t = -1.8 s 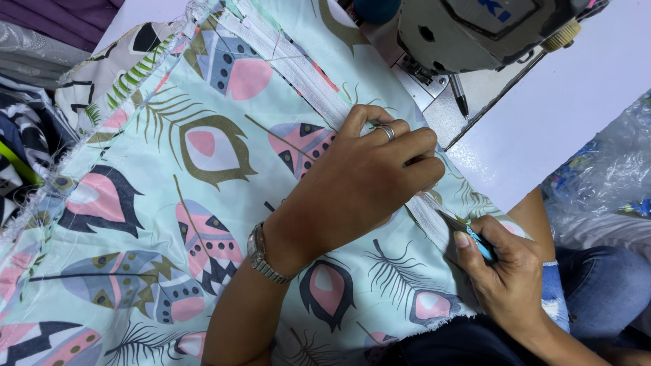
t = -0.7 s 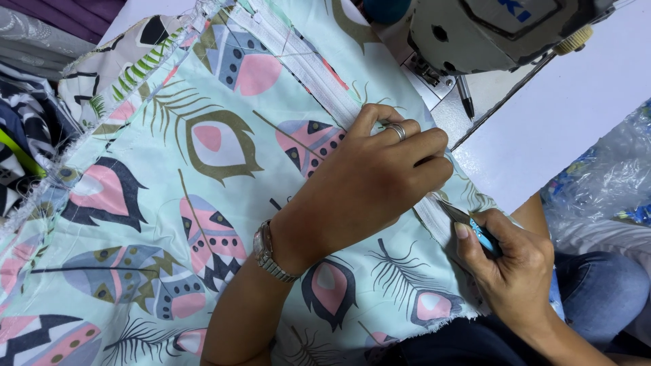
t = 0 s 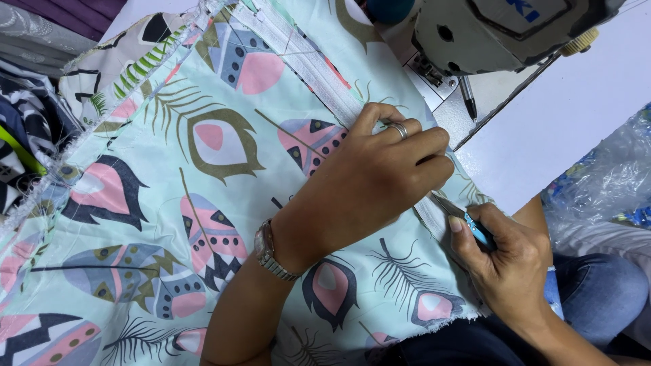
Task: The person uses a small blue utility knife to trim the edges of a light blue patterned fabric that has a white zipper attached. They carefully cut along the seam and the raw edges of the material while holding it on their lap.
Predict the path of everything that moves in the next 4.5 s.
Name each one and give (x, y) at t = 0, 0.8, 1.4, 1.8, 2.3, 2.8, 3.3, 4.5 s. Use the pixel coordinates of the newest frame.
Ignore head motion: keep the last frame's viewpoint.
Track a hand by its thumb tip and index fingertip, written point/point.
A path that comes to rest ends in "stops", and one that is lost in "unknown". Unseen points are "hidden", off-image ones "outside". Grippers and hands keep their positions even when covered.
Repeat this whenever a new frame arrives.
small blue thread snips: (468, 222) (471, 219) (462, 207) (461, 207) (460, 205) (457, 202) (458, 203) (447, 190)
light blue feather-print fabric with white zipper: (281, 189) (274, 187) (272, 185) (269, 184) (270, 183) (270, 183) (270, 183) (264, 189)
left hand: (405, 146)/(415, 182) (371, 124)/(383, 172) (389, 111)/(400, 155) (386, 109)/(397, 156) (387, 110)/(396, 156) (388, 113)/(397, 157) (389, 115)/(398, 158) (388, 119)/(403, 153)
right hand: (458, 222)/(467, 225) (461, 221)/(468, 229) (454, 209)/(460, 216) (453, 208)/(463, 207) (455, 207)/(462, 212) (451, 206)/(460, 212) (448, 206)/(457, 211) (434, 198)/(460, 184)

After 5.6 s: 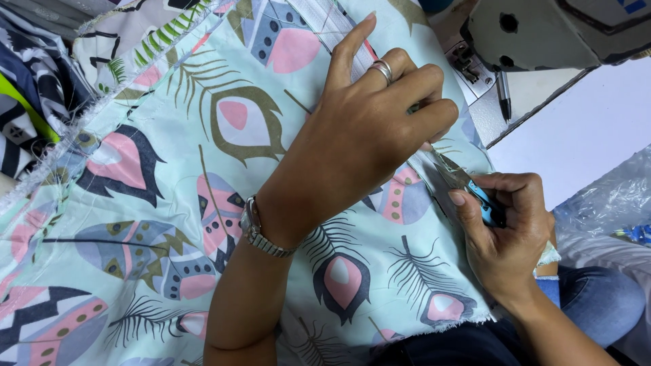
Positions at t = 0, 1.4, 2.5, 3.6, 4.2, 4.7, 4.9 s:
small blue thread snips: (471, 187) (461, 179) (459, 174) (452, 166) (449, 162) stops
left hand: (406, 88)/(416, 127) (395, 102)/(409, 135) (404, 105)/(434, 115) (388, 79)/(394, 108) (390, 79)/(395, 111) (405, 84)/(413, 99) (365, 83)/(343, 4)
right hand: (459, 193)/(485, 183) (446, 181)/(472, 174) (449, 174)/(470, 170) (439, 167)/(461, 162) (439, 163)/(460, 157) (438, 158)/(456, 160) (435, 157)/(452, 160)

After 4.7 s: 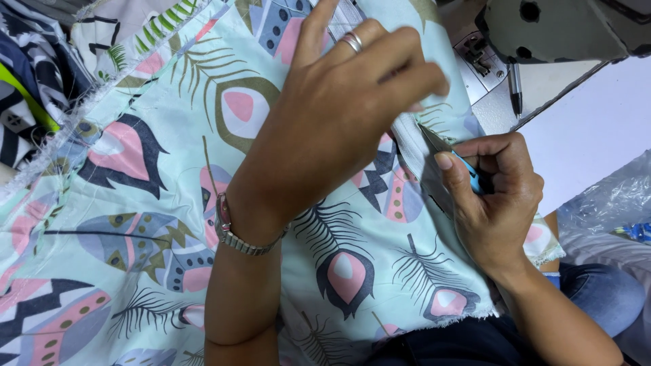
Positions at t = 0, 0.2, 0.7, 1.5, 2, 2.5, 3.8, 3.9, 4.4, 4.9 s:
small blue thread snips: (456, 159) (451, 157) (453, 159) (446, 156) (440, 160) (438, 162) stops
light blue feather-print fabric with white zipper: (295, 175) (295, 175) (309, 186) (310, 189) (326, 183) (331, 185) (350, 184) (346, 183) (340, 181) (344, 184)
left hand: (417, 78)/(425, 94) (374, 76)/outside (346, 31)/outside (316, 35)/(298, 27) (343, 57)/outside (325, 62)/outside (311, 43)/(292, 30) (308, 39)/(274, 34) (330, 69)/(306, 77) (387, 126)/(383, 77)
right hand: (445, 154)/(464, 157) (443, 153)/(459, 157) (440, 156)/(459, 158) (430, 155)/(448, 147) (423, 166)/(444, 151) (423, 170)/(434, 157) (418, 173)/(436, 167) (417, 174)/(435, 166) (417, 175)/(442, 152) (422, 174)/(442, 156)

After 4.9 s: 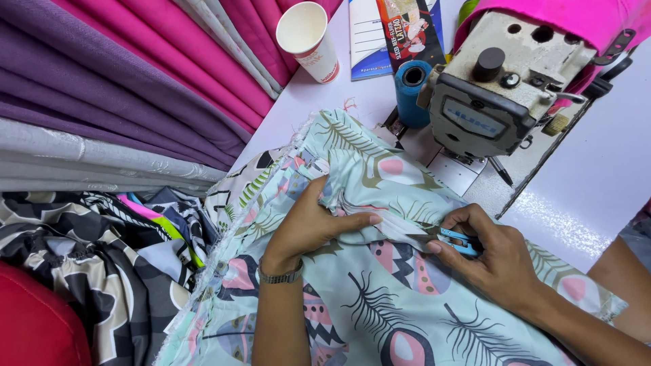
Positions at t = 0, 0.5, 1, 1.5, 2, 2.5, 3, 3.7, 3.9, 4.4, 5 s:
left hand: (379, 218)/(374, 188) (381, 225)/(376, 201) (377, 227)/(367, 194) (377, 227)/(370, 190) (380, 229)/(370, 198) (378, 231)/(346, 202) (381, 234)/(370, 194) (387, 238)/(376, 203) (389, 240)/(370, 211) (373, 240)/(350, 213) (374, 234)/(357, 226)

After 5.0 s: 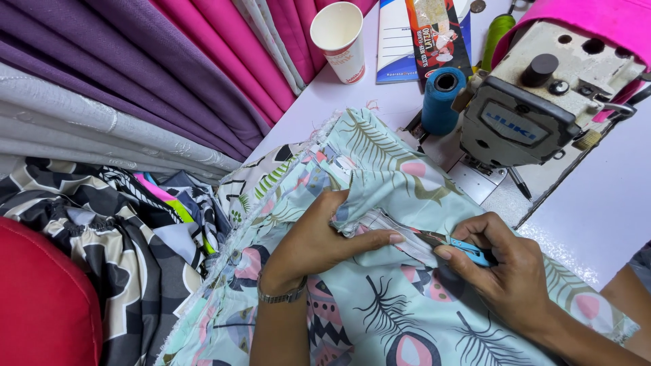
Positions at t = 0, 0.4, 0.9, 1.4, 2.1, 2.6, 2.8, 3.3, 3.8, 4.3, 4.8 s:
light blue feather-print fabric with white zipper: (391, 270) (392, 272) (393, 273) (391, 275) (383, 272) (376, 276) (375, 276) (375, 275) (376, 276) (376, 279) (373, 281)
left hand: (400, 237)/(381, 229) (408, 243)/(389, 238) (415, 245)/(370, 239) (415, 246)/(396, 235) (378, 232)/(366, 224) (382, 237)/(362, 243) (381, 237)/(367, 241) (383, 237)/(360, 242) (387, 243)/(367, 244) (391, 251)/(377, 247) (392, 252)/(380, 246)
right hand: (444, 252)/(457, 241) (443, 252)/(458, 241) (446, 253)/(466, 243) (445, 252)/(461, 238) (441, 248)/(459, 234) (437, 247)/(455, 228) (438, 248)/(456, 229) (438, 249)/(456, 231) (437, 250)/(457, 231) (438, 251)/(457, 232) (440, 252)/(463, 227)

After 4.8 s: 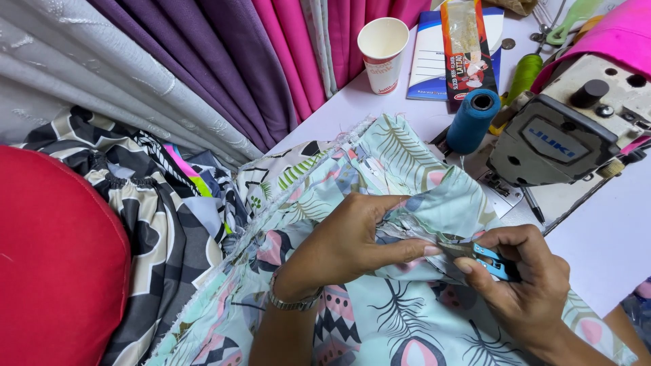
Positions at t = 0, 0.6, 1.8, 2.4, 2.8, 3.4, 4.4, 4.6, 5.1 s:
small blue thread snips: (479, 255) (480, 251) (482, 247) (484, 250) (483, 250) (483, 251) (489, 254) (489, 255) (493, 259)
light blue feather-print fabric with white zipper: (413, 278) (408, 276) (414, 278) (416, 277) (416, 278) (420, 280) (423, 284) (425, 286) (430, 290)
left hand: (437, 251)/(422, 246) (432, 247)/(435, 208) (431, 241)/(445, 185) (429, 237)/(423, 215) (431, 238)/(431, 208) (436, 245)/(449, 197) (441, 256)/(450, 192) (447, 260)/(453, 200) (452, 264)/(455, 200)
right hand: (464, 264)/(486, 244) (466, 259)/(486, 240) (468, 252)/(489, 235) (471, 256)/(487, 239) (470, 253)/(483, 241) (471, 252)/(484, 241) (475, 252)/(510, 255) (470, 254)/(510, 254) (479, 252)/(511, 265)

